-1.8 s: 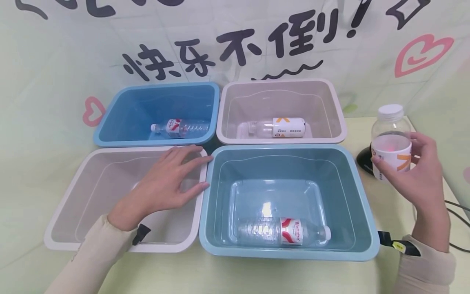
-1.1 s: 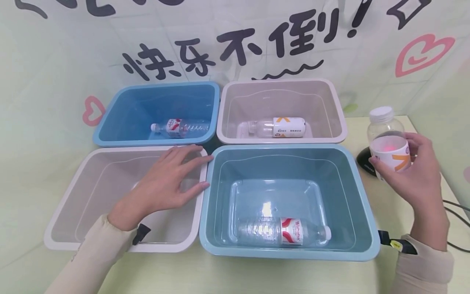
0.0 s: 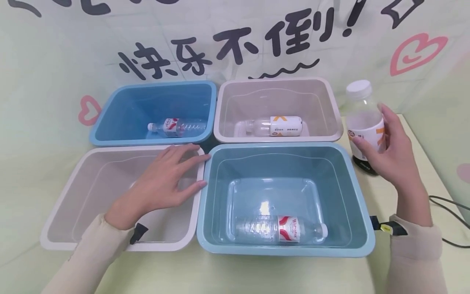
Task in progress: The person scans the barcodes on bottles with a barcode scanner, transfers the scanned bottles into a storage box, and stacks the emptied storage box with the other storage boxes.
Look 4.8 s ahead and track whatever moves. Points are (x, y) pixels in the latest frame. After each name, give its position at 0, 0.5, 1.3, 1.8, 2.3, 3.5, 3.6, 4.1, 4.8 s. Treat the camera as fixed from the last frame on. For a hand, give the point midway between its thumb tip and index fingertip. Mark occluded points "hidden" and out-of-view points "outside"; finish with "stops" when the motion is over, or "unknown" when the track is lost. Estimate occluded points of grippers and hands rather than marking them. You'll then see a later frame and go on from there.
clear bottle with white and orange label: (365, 124) (336, 91) (299, 85) (279, 85) (275, 84) (265, 128) stops
right hand: (358, 124) (331, 96) (296, 87) (276, 85) (276, 76) (278, 107) (274, 112) (250, 156) (257, 216)

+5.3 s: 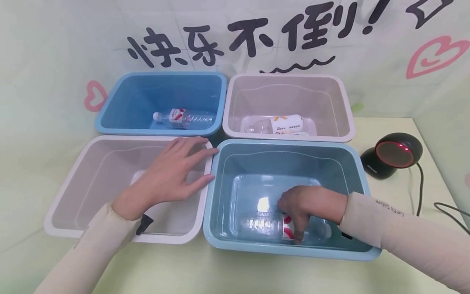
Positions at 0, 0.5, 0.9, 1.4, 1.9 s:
clear water bottle with red and white label: (283, 228) (275, 216) (273, 211) (280, 203) (299, 195)
right hand: (287, 232) (280, 220) (275, 210) (281, 197) (306, 190)

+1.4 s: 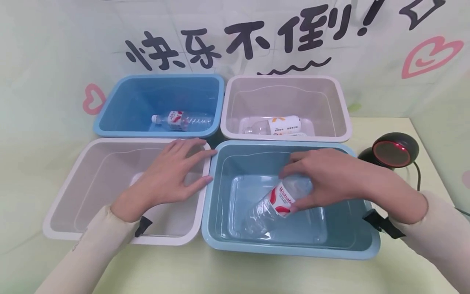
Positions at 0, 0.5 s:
clear water bottle with red and white label: (278, 203) (297, 195)
right hand: (279, 197) (304, 190)

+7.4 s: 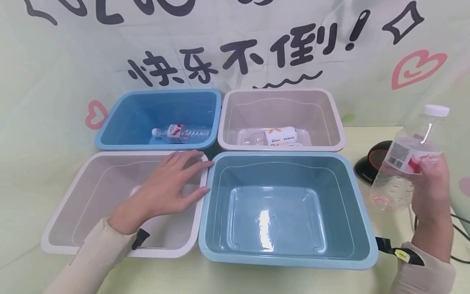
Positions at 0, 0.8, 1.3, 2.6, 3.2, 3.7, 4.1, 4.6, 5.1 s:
clear water bottle with red and white label: (408, 158) (395, 160) (393, 160) (387, 158) (383, 160) (378, 158) (374, 164) (379, 160) (378, 154)
right hand: (406, 148) (390, 151) (387, 152) (377, 163) (374, 165) (368, 164) (366, 169) (369, 166) (366, 158)

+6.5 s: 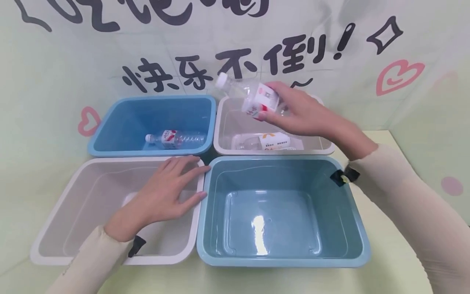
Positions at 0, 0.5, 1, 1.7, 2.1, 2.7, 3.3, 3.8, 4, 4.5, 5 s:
clear water bottle with red and white label: (253, 96) (201, 95) (158, 102) (141, 112) (166, 147) stops
right hand: (253, 104) (205, 102) (165, 106) (148, 113) (159, 109) (212, 116) (256, 129) (281, 149) (291, 160) (323, 178) (337, 188)

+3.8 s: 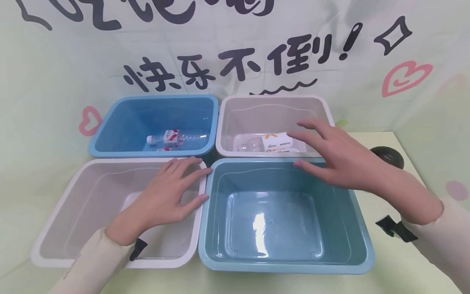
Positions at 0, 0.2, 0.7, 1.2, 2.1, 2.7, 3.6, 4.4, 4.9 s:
light teal plastic storage box: (283, 214) (283, 214) (283, 214) (283, 214) (300, 220) (299, 220) (312, 211) (308, 202) (288, 197)
left hand: (203, 184) (203, 183) (202, 182) (204, 181) (219, 199) (218, 190) (219, 182) (180, 162) (146, 159)
right hand: (286, 152) (296, 163) (328, 182) (342, 192) (356, 202) (355, 201) (381, 195) unknown

